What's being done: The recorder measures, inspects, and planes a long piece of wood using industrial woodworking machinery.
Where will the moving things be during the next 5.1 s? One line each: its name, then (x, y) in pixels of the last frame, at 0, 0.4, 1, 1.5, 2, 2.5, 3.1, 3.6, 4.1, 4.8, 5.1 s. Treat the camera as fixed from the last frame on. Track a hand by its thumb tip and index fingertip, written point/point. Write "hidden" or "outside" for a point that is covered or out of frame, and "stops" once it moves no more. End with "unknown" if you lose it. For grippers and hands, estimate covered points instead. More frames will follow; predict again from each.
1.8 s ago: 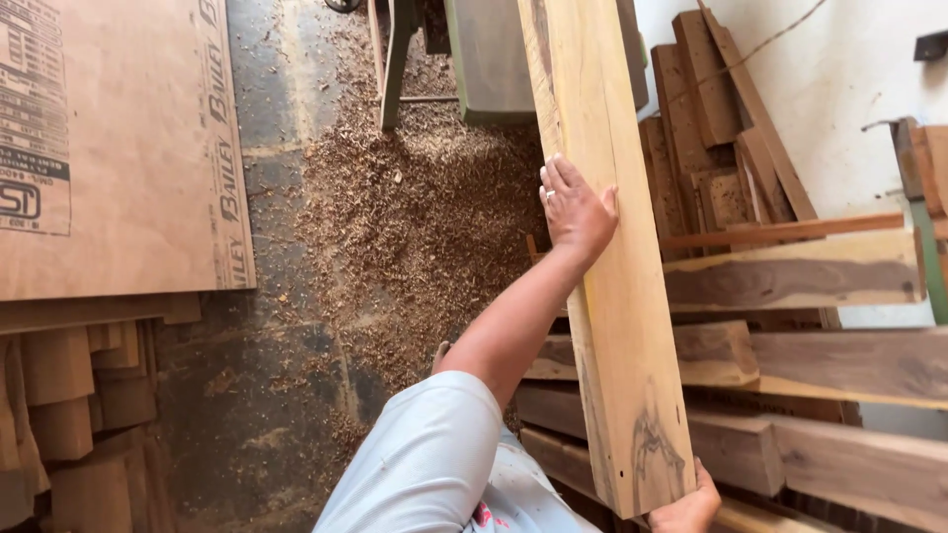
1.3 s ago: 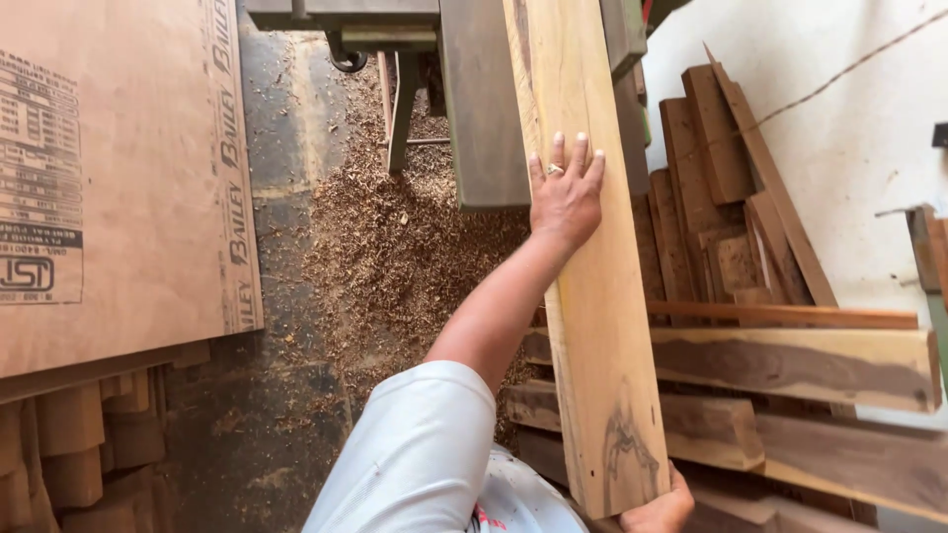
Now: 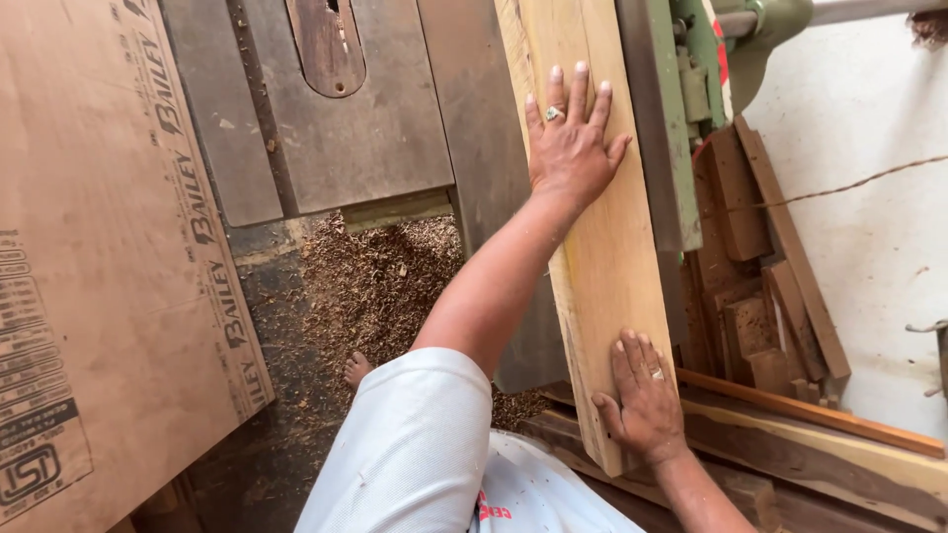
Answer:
long pale wooden plank: (590, 222) (586, 186) (571, 113) (525, 28) outside outside outside outside outside outside outside
left hand: (627, 135)/(605, 83) (622, 72)/(602, 19) (567, 61)/outside (507, 70)/outside (517, 55)/outside (519, 20)/outside outside (261, 107)/(200, 84) (273, 108)/(212, 80) (290, 87)/(235, 63) (256, 61)/(234, 52)
right hand: (597, 396)/(616, 339) (587, 337)/(609, 284) (562, 230)/(584, 180) (518, 113)/(543, 72) (502, 50)/outside outside outside outside outside outside outside

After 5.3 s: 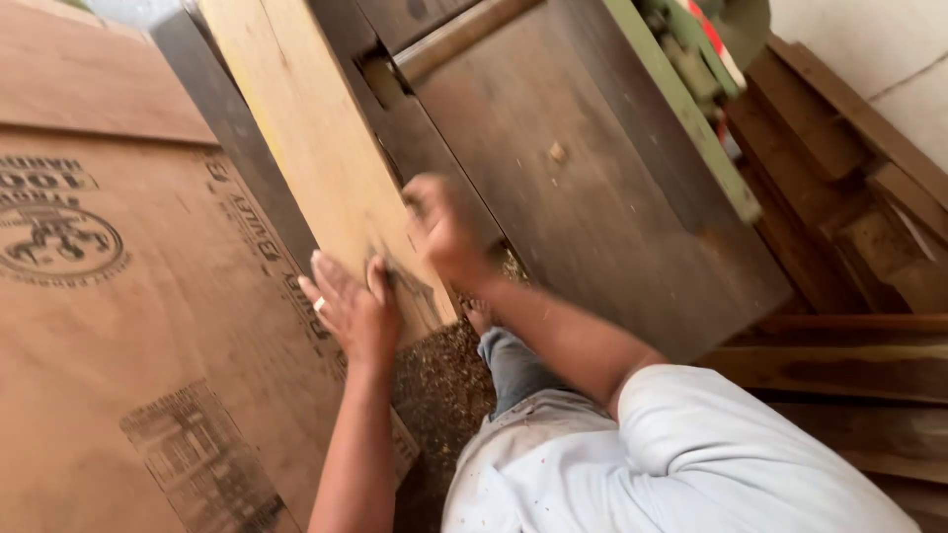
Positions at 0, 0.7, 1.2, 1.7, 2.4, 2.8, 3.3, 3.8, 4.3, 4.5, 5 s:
long pale wooden plank: (311, 133) outside outside outside outside hidden outside outside outside outside outside
left hand: (370, 256)/(320, 250) outside outside outside outside outside outside outside outside outside outside
right hand: (408, 218)/(410, 189) outside outside unknown

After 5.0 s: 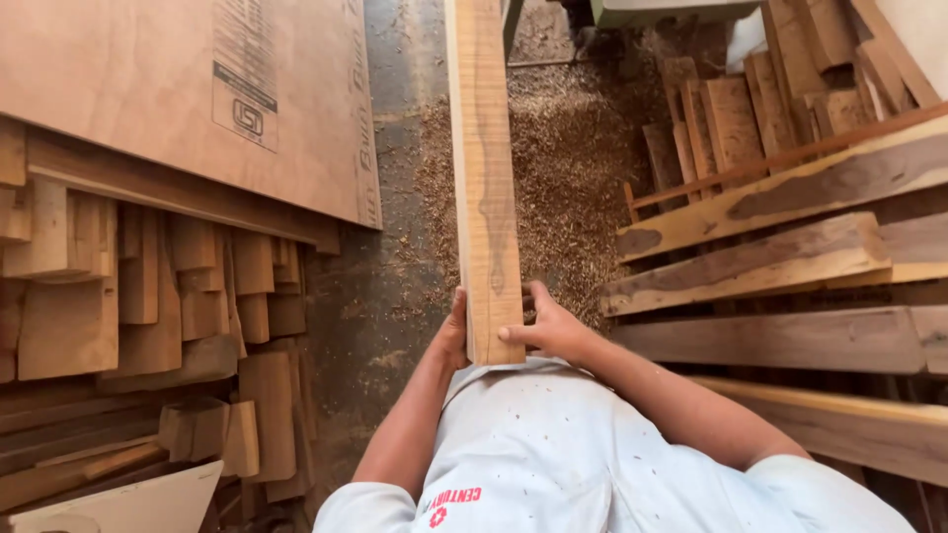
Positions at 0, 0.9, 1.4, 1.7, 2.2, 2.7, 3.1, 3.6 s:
long pale wooden plank: (483, 155) (519, 145) (549, 158) (557, 168) (562, 187) (535, 158) (545, 122) (622, 51)
left hand: (458, 294)/(509, 295) (519, 319)/(496, 315) (569, 339)/(548, 322) (560, 323)/(564, 309) (560, 326)/(566, 318) (565, 313)/(525, 319) (535, 293)/(523, 295) (482, 187)/(486, 107)
right hand: (500, 334)/(515, 294) (547, 327)/(550, 318) (598, 307)/(551, 311) (607, 297)/(558, 296) (607, 308)/(557, 304) (582, 310)/(556, 314) (606, 295)/(577, 293) (759, 211)/(695, 142)

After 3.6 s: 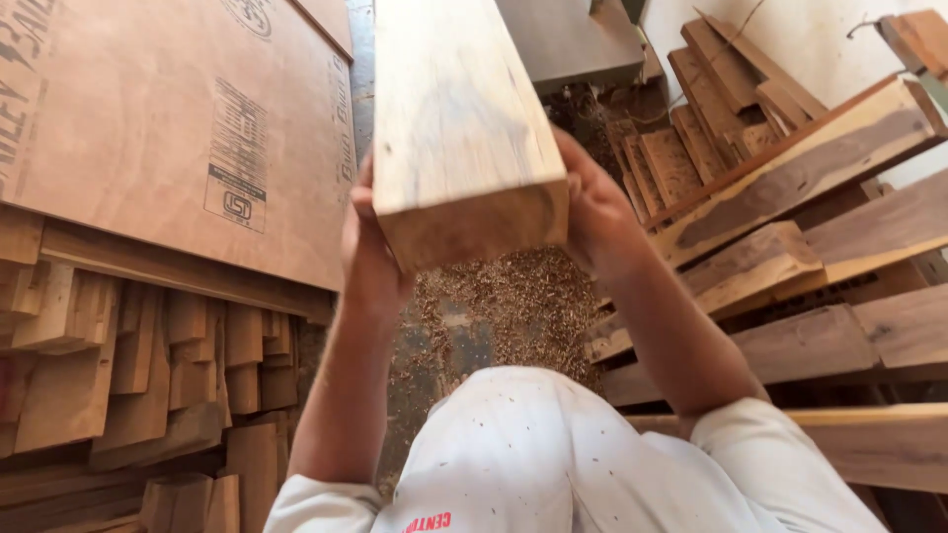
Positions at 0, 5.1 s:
long pale wooden plank: (452, 89) (617, 78)
left hand: (370, 182)/(393, 144) outside
right hand: (561, 181)/(516, 142) (715, 277)/(717, 281)

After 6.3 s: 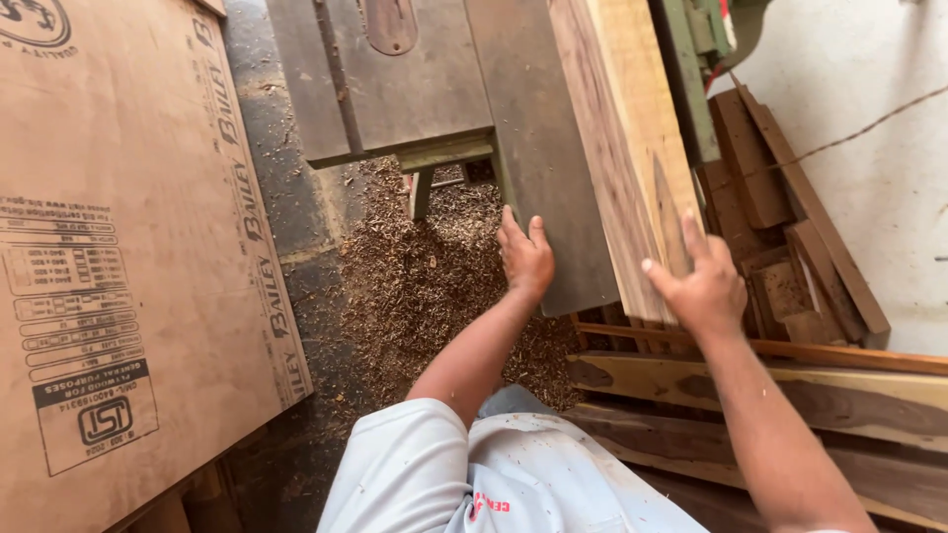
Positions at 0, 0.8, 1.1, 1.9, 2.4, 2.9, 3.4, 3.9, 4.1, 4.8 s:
long pale wooden plank: (622, 111) outside outside outside (482, 232) (486, 368) (486, 428) (446, 396) (485, 427) (470, 480)
orange-brown wooden rake stick: (770, 348) (770, 348) (770, 348) (770, 348) (770, 348) (770, 348) (770, 348) (745, 283) (749, 276) (616, 363)
left hand: (536, 217)/(502, 206) (542, 216)/(506, 203) (543, 222)/(505, 208) (402, 200)/(408, 206) (438, 376)/(444, 345) (451, 465)/(443, 445) outside outside outside outside/(472, 525)
right hand: (653, 268)/(694, 212) (598, 37)/outside outside (438, 145)/(468, 76) (515, 504)/(525, 432) outside (795, 403)/(803, 380) (897, 274)/(895, 264) (882, 285)/(887, 284) outside/(748, 531)

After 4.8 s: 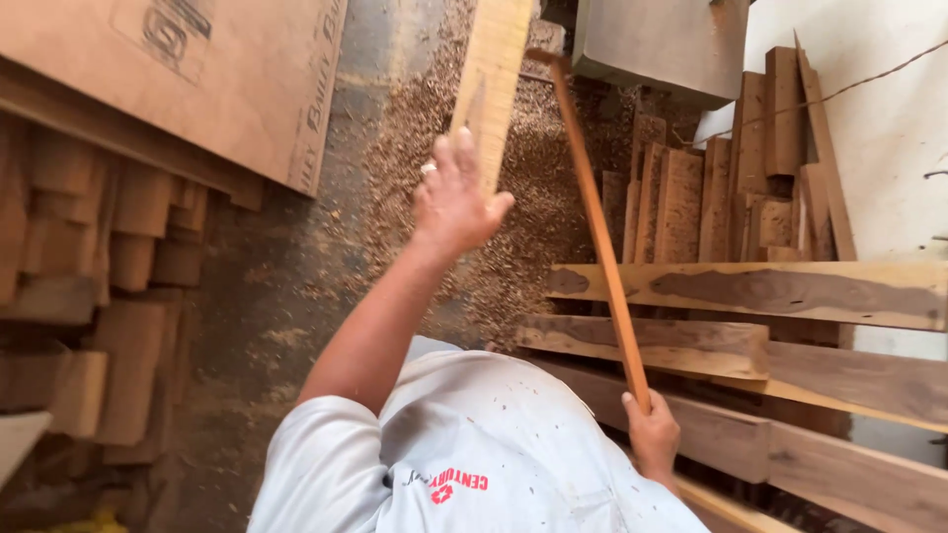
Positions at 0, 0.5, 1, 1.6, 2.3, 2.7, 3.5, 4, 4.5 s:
long pale wooden plank: (493, 67) (502, 54) outside (533, 6) outside outside outside outside outside
orange-brown wooden rake stick: (600, 237) (605, 202) (610, 133) (588, 201) (586, 181) (585, 171) (608, 153) (622, 141) (609, 256)
left hand: (508, 203)/(463, 132) (508, 211)/(474, 133) (486, 217)/(469, 136) (493, 213)/(475, 133) (481, 245)/(464, 162) (486, 238)/(470, 154) (476, 247)/(458, 176) (488, 221)/(469, 138) (504, 209)/(490, 131)
right hand: (629, 394)/(643, 389) (589, 338)/(611, 321) (603, 156)/(626, 127) (554, 333)/(578, 308) (607, 134)/(616, 133) (564, 268)/(583, 242) (597, 124)/(615, 99) (615, 166)/(637, 141) (571, 413)/(599, 395)

